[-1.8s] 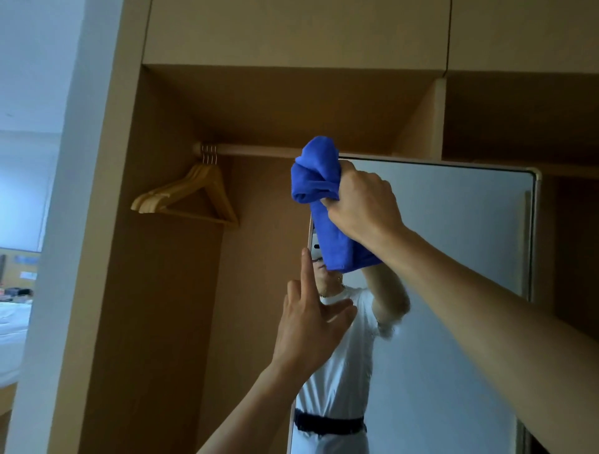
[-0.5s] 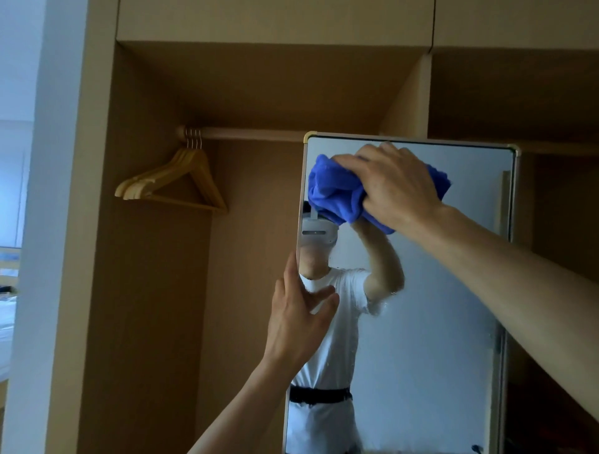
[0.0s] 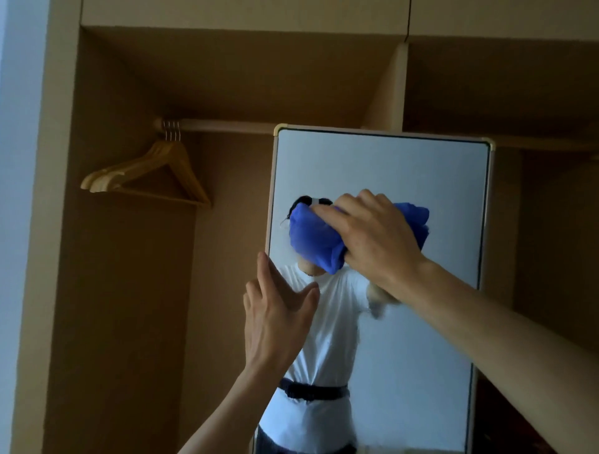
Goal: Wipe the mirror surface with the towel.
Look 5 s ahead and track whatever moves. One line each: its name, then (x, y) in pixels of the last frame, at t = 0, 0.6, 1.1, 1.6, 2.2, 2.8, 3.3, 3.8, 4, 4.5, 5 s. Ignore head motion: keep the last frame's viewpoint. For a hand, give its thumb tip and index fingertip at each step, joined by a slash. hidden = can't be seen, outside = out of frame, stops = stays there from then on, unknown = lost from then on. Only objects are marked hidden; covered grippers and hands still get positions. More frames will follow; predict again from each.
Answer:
blue towel: (342, 234) (373, 186) (384, 255) (419, 197) (431, 265) (474, 217) (461, 268) (478, 237) (472, 238) (415, 232) (316, 220)
left hand: (319, 287)/(261, 250) (330, 285)/(259, 255) (328, 295)/(259, 265) (333, 299)/(262, 271) (341, 309)/(267, 278) (341, 316)/(269, 281) (338, 311)/(268, 277) (325, 296)/(264, 262) (324, 293)/(263, 262) (319, 298)/(262, 259) (308, 307)/(259, 264)
right hand: (338, 233)/(321, 210) (367, 183)/(348, 156) (392, 258)/(366, 234) (414, 194)/(394, 166) (437, 267)/(411, 245) (480, 217)/(453, 188) (469, 277)/(455, 234) (495, 232)/(508, 217) (486, 234)/(504, 215) (430, 223)/(440, 203) (328, 218)/(343, 193)

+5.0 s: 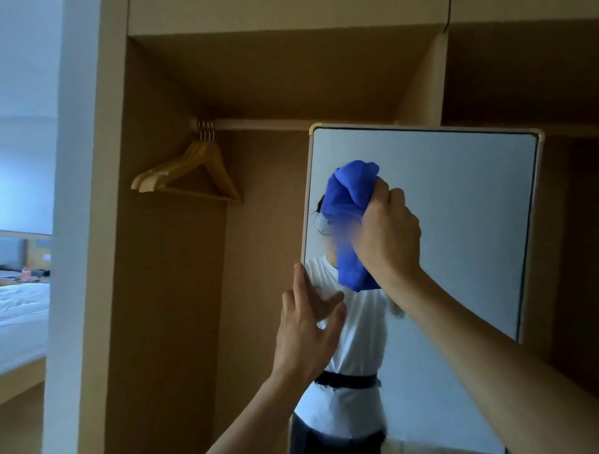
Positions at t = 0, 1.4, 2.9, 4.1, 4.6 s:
blue towel: (351, 217) (329, 308) (388, 281) (452, 284) (464, 325)
left hand: (344, 303)/(295, 260) (324, 340)/(315, 320) (332, 361)/(323, 336) (349, 358)/(295, 321) (350, 358)/(294, 323)
right hand: (363, 215)/(378, 189) (329, 303)/(310, 280) (394, 276)/(367, 246) (457, 281)/(427, 251) (464, 325)/(440, 294)

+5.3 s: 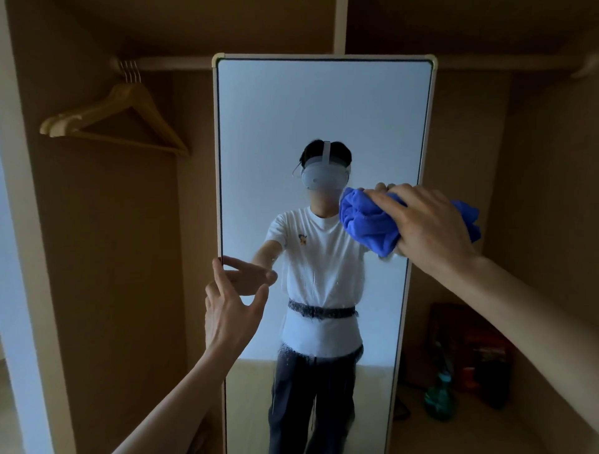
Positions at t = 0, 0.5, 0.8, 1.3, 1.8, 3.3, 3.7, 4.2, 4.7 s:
blue towel: (388, 221) (387, 261) (399, 243) (392, 238) (349, 235) (231, 246) (245, 261) (251, 309) (264, 272)
left hand: (264, 284)/(215, 256) (264, 287)/(217, 258) (260, 286)/(214, 257) (261, 276)/(216, 249) (256, 282)/(218, 248) (231, 304)/(231, 276) (224, 318)/(229, 288) (229, 342)/(231, 316) (237, 354)/(230, 319)
right hand: (390, 223)/(372, 190) (406, 269)/(382, 233) (415, 243)/(410, 222) (399, 236)/(419, 209) (359, 228)/(366, 204) (238, 242)/(228, 215) (245, 259)/(231, 236) (253, 318)/(233, 290) (266, 271)/(252, 246)

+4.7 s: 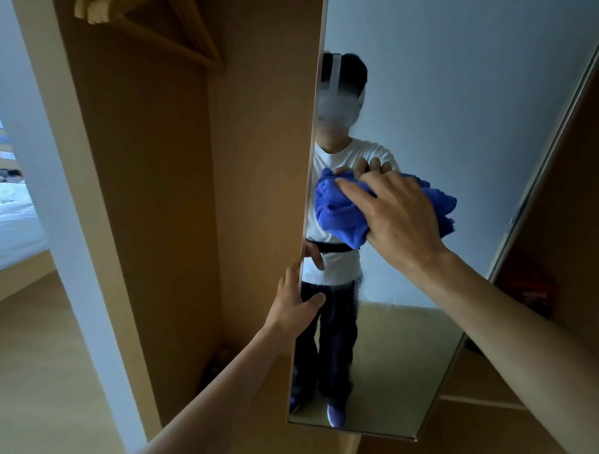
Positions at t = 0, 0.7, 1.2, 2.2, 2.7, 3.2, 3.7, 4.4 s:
blue towel: (365, 212) (378, 255) (412, 229) (464, 225) (452, 266) (496, 217) (486, 271) (514, 228)
left hand: (323, 295)/(307, 259) (335, 287)/(311, 252) (348, 274)/(302, 242) (349, 276)/(298, 244) (348, 278)/(297, 245) stops
right hand: (367, 210)/(351, 181) (379, 257)/(355, 231) (415, 235)/(394, 204) (459, 222)/(443, 193) (456, 270)/(429, 244) (496, 215)/(481, 183) (492, 279)/(469, 247) (523, 229)/(530, 201)

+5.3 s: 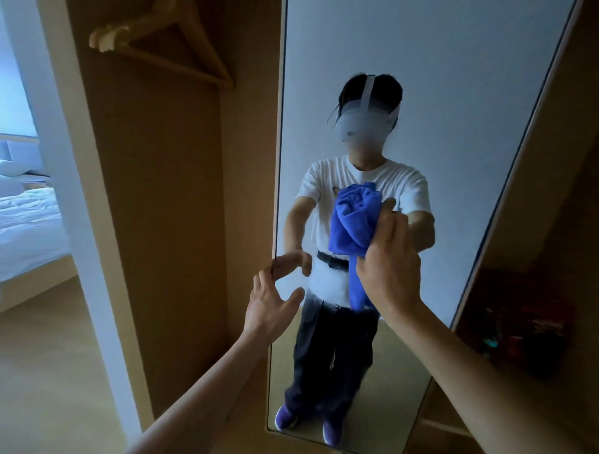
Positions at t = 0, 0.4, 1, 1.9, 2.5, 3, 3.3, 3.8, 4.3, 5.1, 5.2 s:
blue towel: (356, 232) (314, 232) (281, 238) (306, 262) (302, 296) (312, 266) (314, 306) (329, 286) (346, 285) (388, 273) (390, 270)
left hand: (298, 288)/(275, 266) (294, 289)/(278, 269) (295, 298)/(277, 270) (283, 314)/(277, 288) (284, 326)/(278, 301) (281, 331)/(275, 298) (282, 334)/(277, 302) (294, 325)/(279, 292) (298, 325)/(274, 288) (306, 328)/(272, 289) (306, 326)/(271, 289)
right hand: (366, 250)/(389, 205) (325, 249)/(339, 208) (301, 255)/(301, 216) (302, 265)/(291, 237) (299, 301)/(286, 271) (305, 267)/(297, 240) (308, 315)/(296, 283) (325, 288)/(313, 260) (337, 292)/(329, 260) (383, 277)/(365, 245) (384, 275)/(367, 245)

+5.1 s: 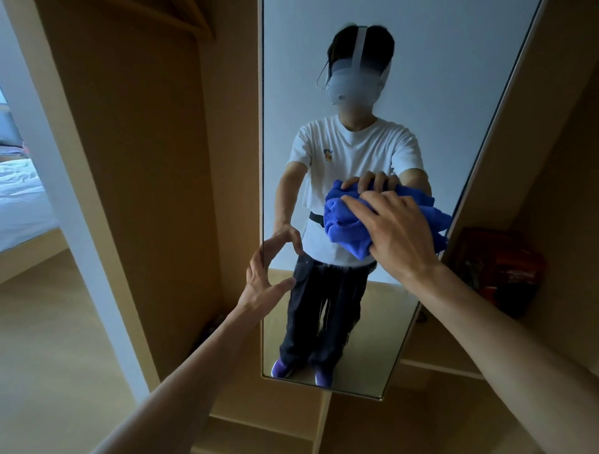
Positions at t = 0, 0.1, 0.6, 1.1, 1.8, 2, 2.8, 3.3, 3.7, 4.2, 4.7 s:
blue towel: (373, 225) (375, 221) (371, 271) (408, 236) (408, 281) (416, 275) (413, 277) (436, 254) (424, 253) (373, 247) (305, 240)
left hand: (295, 280)/(263, 247) (296, 278)/(261, 246) (296, 278)/(261, 248) (295, 276)/(257, 248) (297, 279)/(258, 249) (295, 281)/(258, 248) (294, 282)/(259, 250) (293, 281)/(264, 250) (289, 281)/(263, 250) (285, 284)/(266, 251) (280, 281)/(265, 256)
right hand: (368, 229)/(351, 198) (369, 226)/(354, 198) (363, 283)/(348, 255) (404, 246)/(387, 209) (406, 290)/(387, 262) (411, 286)/(395, 248) (418, 290)/(423, 254) (436, 262)/(458, 236) (428, 260)/(446, 233) (376, 257)/(387, 228) (309, 254)/(318, 221)

